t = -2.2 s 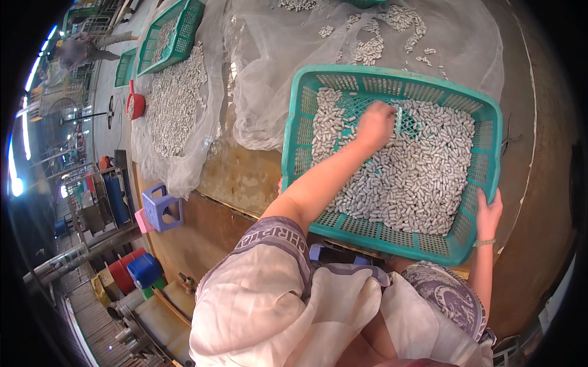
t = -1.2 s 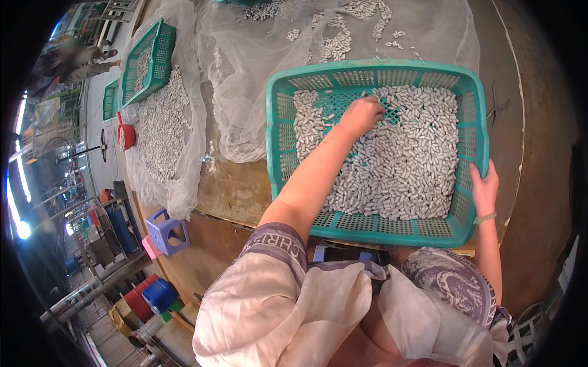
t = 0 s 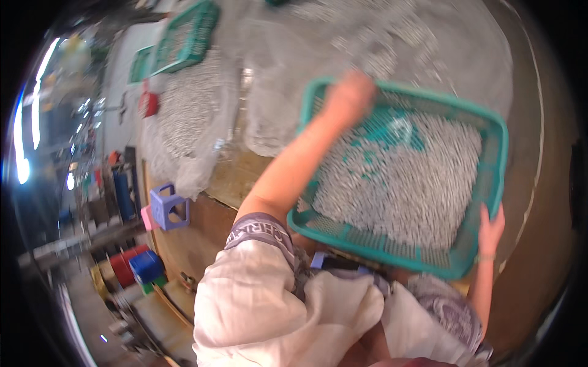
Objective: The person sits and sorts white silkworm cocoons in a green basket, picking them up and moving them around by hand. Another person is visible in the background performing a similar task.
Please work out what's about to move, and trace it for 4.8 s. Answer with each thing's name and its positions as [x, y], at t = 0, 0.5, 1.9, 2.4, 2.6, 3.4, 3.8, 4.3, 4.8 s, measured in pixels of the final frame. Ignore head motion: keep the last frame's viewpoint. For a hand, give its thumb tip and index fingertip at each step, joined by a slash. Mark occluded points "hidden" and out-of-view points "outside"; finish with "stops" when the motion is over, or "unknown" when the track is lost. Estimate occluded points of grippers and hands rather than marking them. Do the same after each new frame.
left hand: [365, 98]/[368, 89] [379, 164]/[372, 149] [398, 158]/[407, 135] [396, 219]/[392, 195] [390, 176]/[385, 153] [409, 179]/[399, 160] [345, 207]/[335, 195] [356, 170]/[352, 155] [379, 206]/[380, 194]

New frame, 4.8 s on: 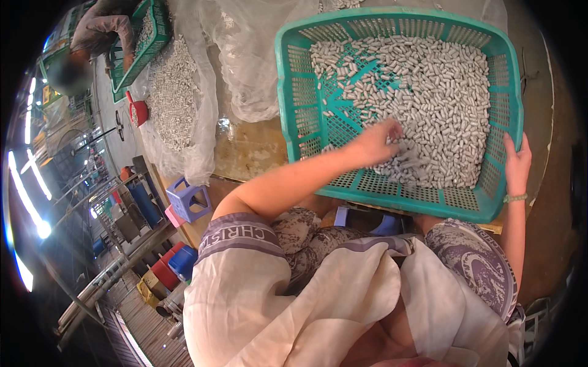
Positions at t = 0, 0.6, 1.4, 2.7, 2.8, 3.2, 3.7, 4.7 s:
heap of white silkworm cocoons: [413, 113] [415, 111] [416, 108] [405, 96] stops
left hand: [389, 145]/[389, 131] [390, 147]/[393, 133] [401, 77]/[406, 58] [379, 127]/[382, 115] [399, 121]/[400, 113] [426, 121]/[427, 119] [428, 137]/[430, 133] [440, 129]/[440, 126]

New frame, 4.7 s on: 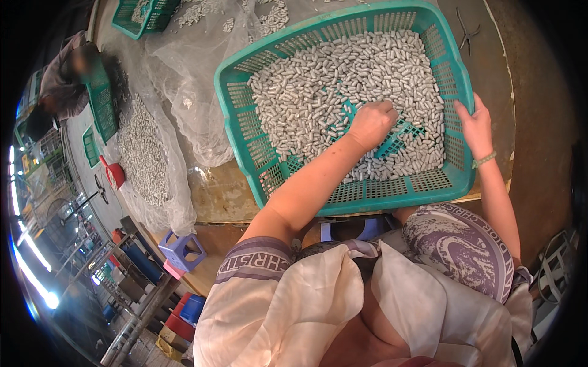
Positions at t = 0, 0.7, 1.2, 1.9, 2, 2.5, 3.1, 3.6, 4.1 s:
left hand: [393, 121]/[392, 119] [397, 115]/[398, 109] [396, 109]/[393, 107] [391, 117]/[393, 112] [395, 121]/[395, 116] [369, 125]/[368, 121] [378, 142]/[378, 139] [374, 154]/[375, 152] [351, 101]/[349, 99]

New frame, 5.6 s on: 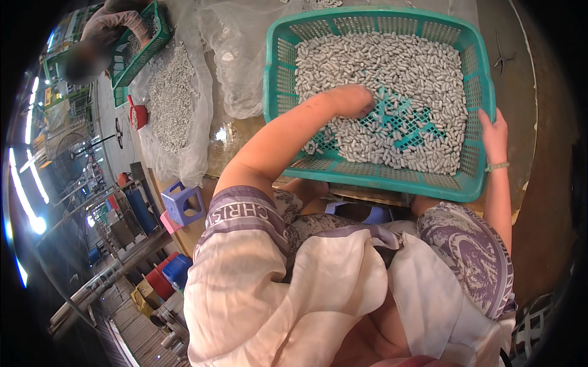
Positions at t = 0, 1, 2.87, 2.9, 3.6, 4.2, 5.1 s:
left hand: [361, 115]/[362, 110] [360, 117]/[360, 111] [373, 120]/[374, 117] [373, 120]/[374, 118] [378, 115]/[380, 112] [363, 59]/[357, 56] [282, 88]/[270, 78]

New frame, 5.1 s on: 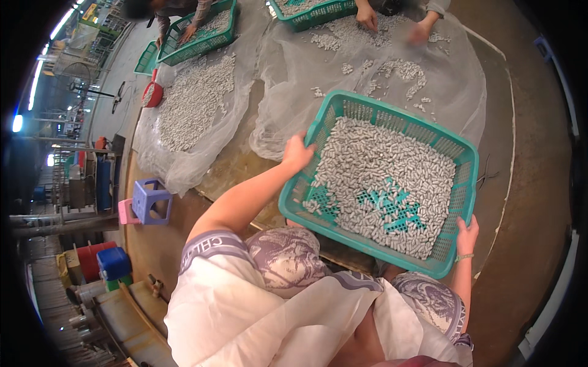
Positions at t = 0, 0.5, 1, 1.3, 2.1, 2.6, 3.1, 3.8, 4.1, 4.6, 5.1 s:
green plastic basket: [380, 183] [378, 143] [381, 130] [373, 134] [386, 146] [385, 135] [390, 138] [388, 139] [391, 141] [389, 150] [387, 153]
heap of white silkworm cocoons: [382, 178] [379, 139] [379, 127] [371, 142] [388, 159] [394, 151] [377, 141] [362, 143] [364, 145] [360, 149] [348, 149]
left hand: [315, 147]/[307, 133] [298, 109]/[292, 99] [293, 112]/[288, 102] [293, 105]/[287, 95] [353, 144]/[341, 116] [424, 154]/[440, 135] [414, 203]/[438, 186] [433, 180]/[452, 165] [375, 173]/[391, 155] [383, 147]/[396, 127] [350, 119]/[344, 96]
right hand: [459, 219]/[462, 212] [467, 186]/[468, 180] [476, 183]/[480, 176] [470, 172]/[472, 166] [474, 153]/[475, 144] [472, 145]/[474, 137] [475, 149]/[477, 141] [474, 148]/[477, 137] [477, 152]/[480, 141] [480, 158]/[484, 144] [484, 163]/[486, 150]

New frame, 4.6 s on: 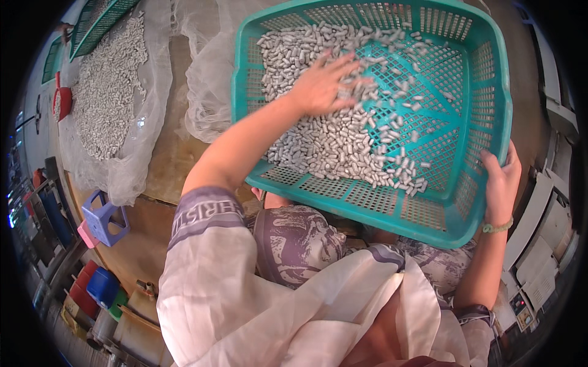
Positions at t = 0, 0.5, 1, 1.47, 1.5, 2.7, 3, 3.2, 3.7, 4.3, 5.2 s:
heap of white silkworm cocoons: [329, 110] [313, 111] [333, 107] [339, 103] [339, 104] [324, 106] [331, 110] [329, 107] [331, 106] [335, 112] [319, 109]
left hand: [358, 106]/[375, 83] [311, 71]/[300, 42] [324, 69]/[308, 40] [390, 115]/[399, 81] [374, 92]/[378, 58] [376, 179]/[403, 168] [369, 80]/[376, 52] [314, 102]/[295, 78] [330, 129]/[323, 89] [384, 102]/[401, 84] [335, 109]/[350, 94]
right hand: [486, 152]/[488, 133] [485, 151]/[486, 133] [474, 172]/[477, 150] [471, 175]/[476, 153] [471, 176]/[476, 154] [478, 170]/[480, 154] [479, 168]/[482, 153] [479, 168]/[481, 154] [479, 166]/[482, 152] [480, 163]/[483, 148] [478, 166]/[479, 151]

